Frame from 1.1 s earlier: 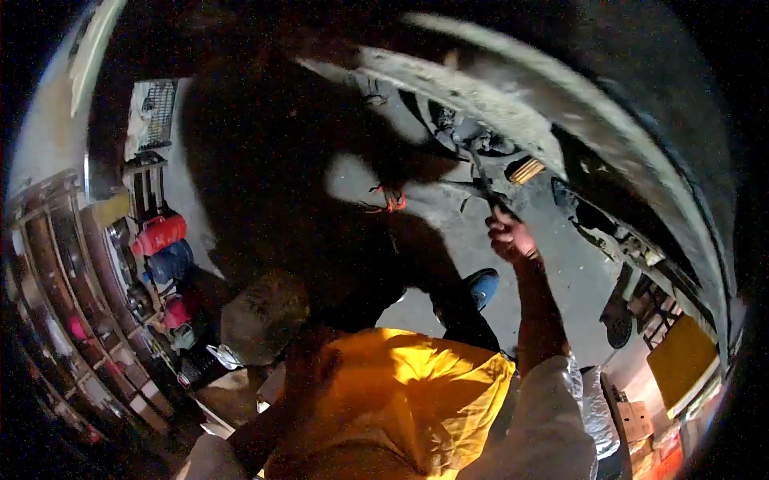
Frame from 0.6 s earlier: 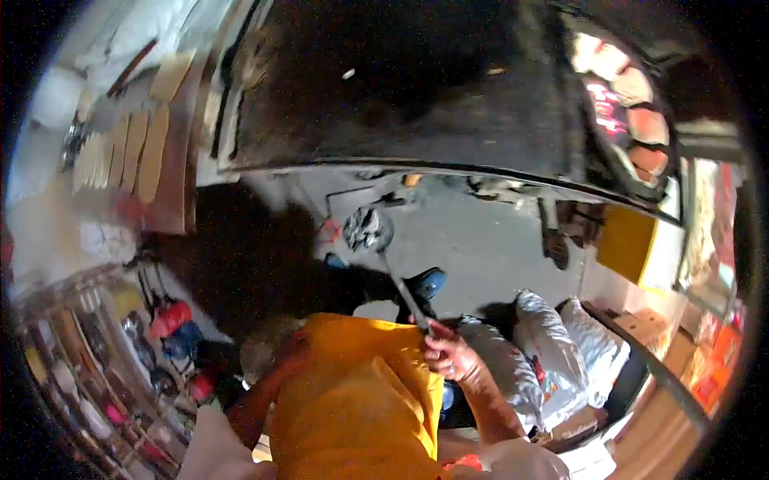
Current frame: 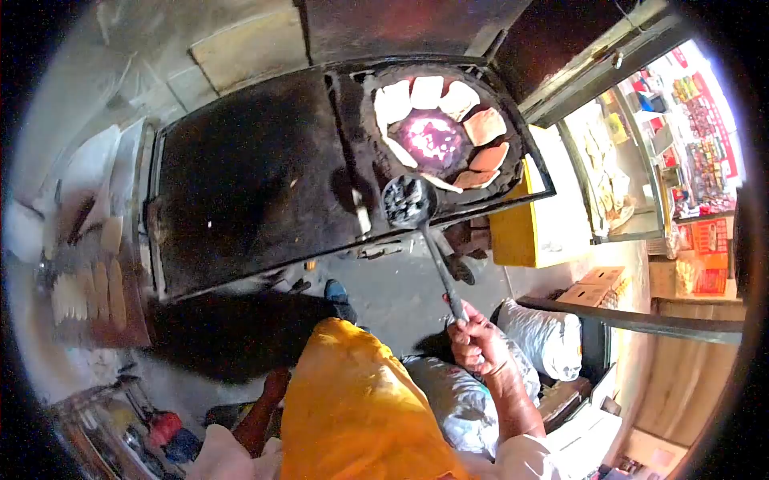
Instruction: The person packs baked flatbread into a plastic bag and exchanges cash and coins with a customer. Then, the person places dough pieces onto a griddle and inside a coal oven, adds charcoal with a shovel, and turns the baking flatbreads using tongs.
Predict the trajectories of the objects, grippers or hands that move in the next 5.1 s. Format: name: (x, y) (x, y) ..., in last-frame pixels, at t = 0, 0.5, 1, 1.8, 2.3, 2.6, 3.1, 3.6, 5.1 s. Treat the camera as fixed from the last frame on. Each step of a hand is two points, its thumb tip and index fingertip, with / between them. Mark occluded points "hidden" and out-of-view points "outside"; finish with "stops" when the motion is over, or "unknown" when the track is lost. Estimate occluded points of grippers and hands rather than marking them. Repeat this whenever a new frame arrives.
long-handled metal coal scoop: (427, 235) (492, 131) (477, 125) (474, 127) (481, 108) (418, 148) (309, 359) (297, 399) (324, 435)
scoopful of charcoal lumps: (406, 200) (474, 109) (451, 118) (441, 126) (441, 126) (441, 126) hidden hidden hidden
left hand: (289, 374)/(290, 373) (317, 338)/(318, 338) (379, 356)/(372, 350) (388, 346)/(380, 347) (389, 345)/(380, 345) (398, 326)/(391, 325) (328, 362)/(335, 352) (329, 416)/(335, 414) (333, 420)/(341, 420)
right hand: (463, 325)/(452, 300) (524, 181)/(513, 169) (497, 162)/(492, 149) (498, 165)/(492, 152) (504, 151)/(499, 142) (497, 205)/(484, 195) (350, 377)/(338, 369) (319, 320)/(323, 317) (269, 328)/(270, 323)

